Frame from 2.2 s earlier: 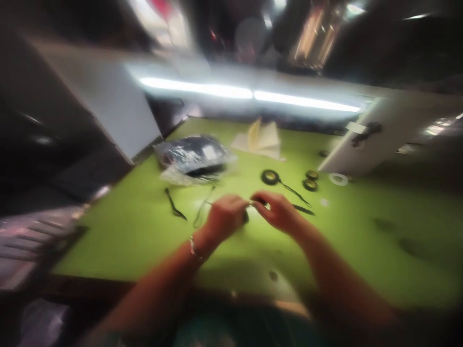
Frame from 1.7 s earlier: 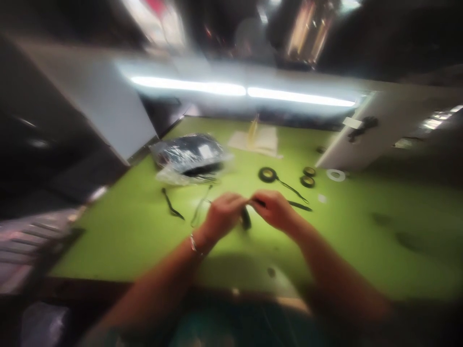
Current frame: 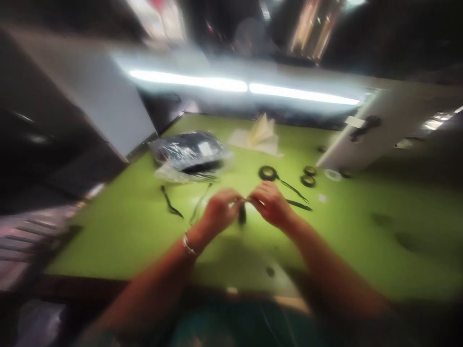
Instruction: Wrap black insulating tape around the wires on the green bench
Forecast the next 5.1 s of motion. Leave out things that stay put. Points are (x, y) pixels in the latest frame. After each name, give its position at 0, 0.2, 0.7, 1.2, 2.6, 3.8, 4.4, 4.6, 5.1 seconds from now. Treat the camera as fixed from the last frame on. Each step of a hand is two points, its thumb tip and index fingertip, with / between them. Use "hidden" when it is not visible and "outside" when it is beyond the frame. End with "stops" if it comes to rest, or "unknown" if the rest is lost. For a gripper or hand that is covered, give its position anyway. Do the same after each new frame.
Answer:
black insulating tape roll: (242, 214) (241, 217) (240, 213) (241, 216) (237, 211) (240, 204) (240, 219) (240, 220) (240, 214)

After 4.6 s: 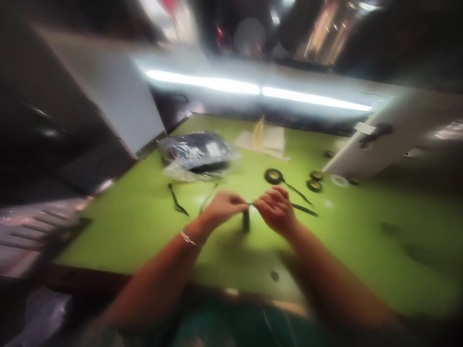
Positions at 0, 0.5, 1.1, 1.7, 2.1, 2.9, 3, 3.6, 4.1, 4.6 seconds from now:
black insulating tape roll: (246, 221) (245, 216) (245, 212) (248, 210) hidden hidden hidden hidden (244, 216) (249, 213)
left hand: (247, 206)/(247, 207) (245, 205)/(249, 207) (244, 209)/(250, 209) (250, 210)/(253, 205) (246, 208)/(252, 206) (246, 202)/(253, 202) (247, 202)/(254, 203) (245, 200)/(251, 198) (245, 201)/(248, 205) (247, 205)/(252, 208)

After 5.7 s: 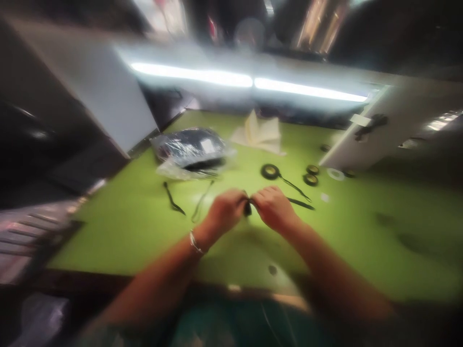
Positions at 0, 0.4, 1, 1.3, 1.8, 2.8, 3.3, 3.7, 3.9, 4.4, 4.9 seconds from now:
black insulating tape roll: (247, 207) (249, 213) (242, 210) (239, 211) (242, 212) (248, 211) (240, 211) (238, 212) (237, 212) stops
left hand: (244, 201)/(247, 203) (247, 206)/(252, 200) (245, 200)/(248, 198) (246, 198)/(246, 197) (247, 199)/(248, 196) (249, 198)/(248, 194) (247, 197)/(242, 209) (247, 193)/(245, 195) (249, 197)/(246, 194) (244, 202)/(248, 197) (245, 197)/(248, 199)
right hand: (255, 201)/(256, 206) (254, 199)/(256, 205) (254, 196)/(252, 198) (252, 199)/(249, 197) (252, 197)/(250, 201) (253, 197)/(249, 201) (254, 196)/(250, 197) (251, 198)/(249, 199) (249, 201)/(250, 210) (253, 198)/(252, 202) (255, 197)/(255, 200)

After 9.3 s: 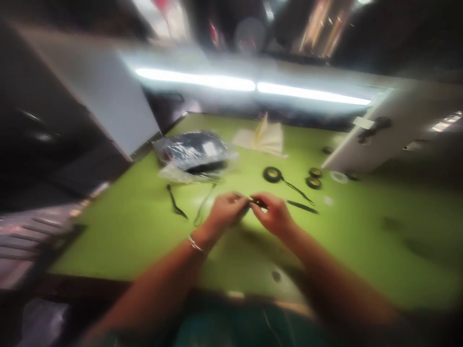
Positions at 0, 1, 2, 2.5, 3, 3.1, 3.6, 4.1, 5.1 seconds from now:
left hand: (250, 197)/(248, 204) (250, 206)/(252, 207) (251, 199)/(249, 204) (253, 198)/(253, 204) (260, 204)/(259, 201) (260, 205)/(259, 200) (255, 198)/(257, 204) (253, 198)/(254, 204) (253, 202)/(255, 205)
right hand: (252, 204)/(249, 201) (257, 200)/(255, 204) (257, 202)/(254, 204) (256, 204)/(253, 199) (259, 205)/(259, 202) (258, 204)/(259, 202) (257, 204)/(257, 201) (258, 204)/(254, 201) (258, 200)/(258, 204)

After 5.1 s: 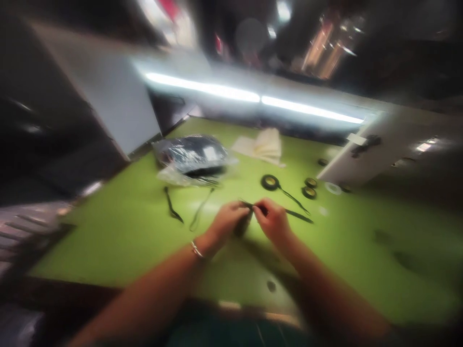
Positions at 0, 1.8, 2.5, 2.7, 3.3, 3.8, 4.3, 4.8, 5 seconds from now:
black insulating tape roll: (243, 222) hidden hidden hidden hidden (229, 231) (240, 215) (234, 233) (236, 236)
thin wire bundle: (252, 206) (277, 248) hidden hidden hidden (289, 250) (269, 238) (248, 224) (251, 224)
left hand: (251, 209)/(252, 212) (273, 236)/(268, 239) unknown
right hand: (255, 207)/(255, 211) (263, 235)/(267, 236) (248, 310)/(265, 310) (245, 326)/(262, 332) (251, 335)/outside (277, 222)/(279, 235) (266, 223)/(255, 218) (250, 222)/(243, 207) (251, 223)/(245, 208)

